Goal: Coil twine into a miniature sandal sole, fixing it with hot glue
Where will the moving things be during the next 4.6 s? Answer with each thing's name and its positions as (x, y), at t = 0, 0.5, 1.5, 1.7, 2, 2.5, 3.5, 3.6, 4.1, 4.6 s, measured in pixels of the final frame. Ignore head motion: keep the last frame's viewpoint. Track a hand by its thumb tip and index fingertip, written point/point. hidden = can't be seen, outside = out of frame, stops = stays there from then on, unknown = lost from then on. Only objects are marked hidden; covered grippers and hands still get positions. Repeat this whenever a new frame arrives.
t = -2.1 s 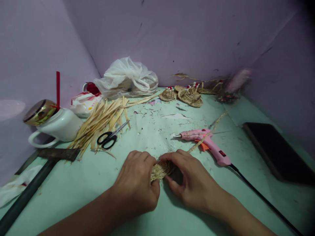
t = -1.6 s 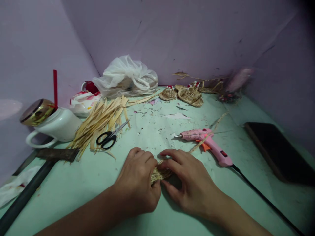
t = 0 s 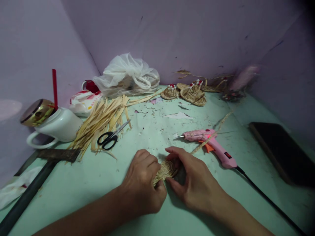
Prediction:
coiled twine sandal sole: (163, 170) (163, 171) (162, 176) (162, 176) (160, 163) (155, 161) (156, 176) (153, 165) (153, 150) (144, 140)
braided twine strand: (208, 140) (211, 141) (214, 140) (214, 140) (214, 139) (202, 131) (216, 131) (211, 129) (212, 126) (200, 122)
left hand: (159, 179)/(164, 176) (159, 180)/(163, 177) (158, 182)/(161, 176) (158, 181)/(162, 176) (152, 172)/(158, 166) (151, 167)/(155, 163) (152, 181)/(162, 178) (147, 175)/(156, 170) (145, 159)/(152, 147) (139, 148)/(144, 137)
right hand: (173, 179)/(166, 151) (182, 176)/(171, 150) (170, 180)/(161, 170) (168, 180)/(161, 170) (184, 173)/(184, 153) (210, 150)/(218, 140) (175, 170)/(176, 171) (178, 167)/(181, 172) (212, 150)/(225, 157) (222, 159)/(223, 161)

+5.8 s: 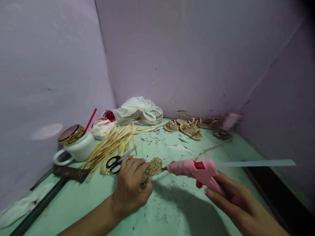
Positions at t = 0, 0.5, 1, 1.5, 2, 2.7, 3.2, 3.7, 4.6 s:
coiled twine sandal sole: (153, 169) (153, 169) (154, 170) (156, 172) (159, 173) (161, 175) (159, 176) (148, 171) (166, 195)
pink hot glue gun: (200, 171) (201, 169) (202, 167) (203, 166) (204, 167) (203, 170) (210, 156) (212, 171) (216, 175)
braided twine strand: (198, 156) (197, 157) (201, 156) (180, 173) (182, 177) (183, 180) (190, 174) (190, 156) hidden
left hand: (148, 175)/(151, 166) (147, 175)/(151, 166) (148, 177)/(153, 167) (149, 178)/(155, 169) (149, 179)/(157, 170) (153, 182)/(159, 172) (151, 181)/(157, 172) (144, 176)/(148, 167) (157, 200)/(167, 189)
right hand: (203, 187)/(193, 167) (204, 185)/(195, 167) (203, 182)/(195, 169) (203, 180)/(196, 168) (205, 180)/(197, 170) (204, 185)/(193, 168) (210, 172)/(205, 166) (216, 178)/(217, 186) unknown

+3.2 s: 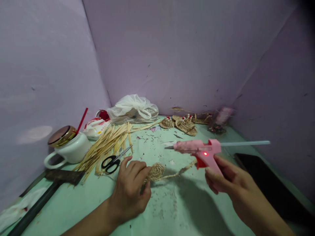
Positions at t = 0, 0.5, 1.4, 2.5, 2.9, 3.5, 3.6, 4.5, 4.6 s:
coiled twine sandal sole: (154, 173) (144, 169) (161, 191) (168, 210) (170, 214) (165, 210) stops
pink hot glue gun: (203, 150) (206, 165) (210, 169) stops
braided twine strand: (185, 169) (184, 152) hidden (196, 159) stops
left hand: (147, 179)/(152, 170) (140, 174)/(144, 165) (153, 197)/(163, 186) (153, 210)/(169, 211) (155, 213)/(172, 210) (153, 205)/(170, 204) (151, 207)/(169, 203) (156, 205)/(166, 207) (155, 203)/(162, 207)
right hand: (204, 166)/(199, 160) (210, 171)/(211, 179) unknown

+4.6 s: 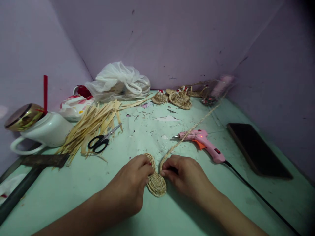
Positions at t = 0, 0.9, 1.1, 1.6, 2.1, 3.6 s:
coiled twine sandal sole: (155, 180) (155, 172) (157, 173) (154, 162) (153, 158) (146, 154)
braided twine strand: (188, 133) (187, 124) (187, 125) (186, 125) (189, 132) (191, 140)
left hand: (146, 176)/(153, 178) (150, 176)/(146, 187) (153, 179)/(148, 192) (156, 167)/(148, 171) (155, 172)/(147, 156) (152, 162)/(150, 156)
right hand: (164, 172)/(162, 174) (163, 165)/(163, 166) (165, 166)/(164, 167) (161, 160)/(164, 161) (160, 161)/(161, 159) (163, 164)/(166, 162)

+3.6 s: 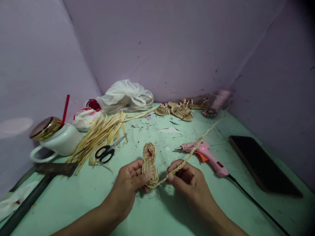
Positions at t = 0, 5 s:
braided twine strand: (192, 153) (189, 144)

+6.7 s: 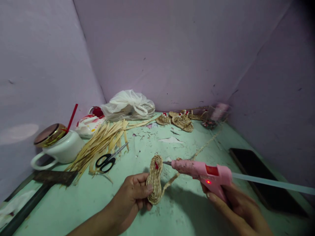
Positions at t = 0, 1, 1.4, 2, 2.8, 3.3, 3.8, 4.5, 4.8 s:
coiled twine sandal sole: (155, 180) (156, 180) (156, 181) (148, 170) (155, 182) (149, 182) (149, 188) (151, 185) (152, 183)
pink hot glue gun: (210, 176) (211, 176) (210, 173) (210, 169) (201, 169) stops
braided twine strand: (194, 156) (195, 156) (196, 155) (184, 156) (189, 160) (185, 159) (187, 162) (185, 164) (188, 160)
left hand: (158, 185)/(161, 185) (159, 187)/(161, 187) (160, 189)/(162, 186) (151, 174)/(151, 173) (159, 187)/(158, 178) (151, 187)/(153, 183) (146, 188)/(150, 191) (147, 192)/(151, 188) (150, 186)/(149, 189)

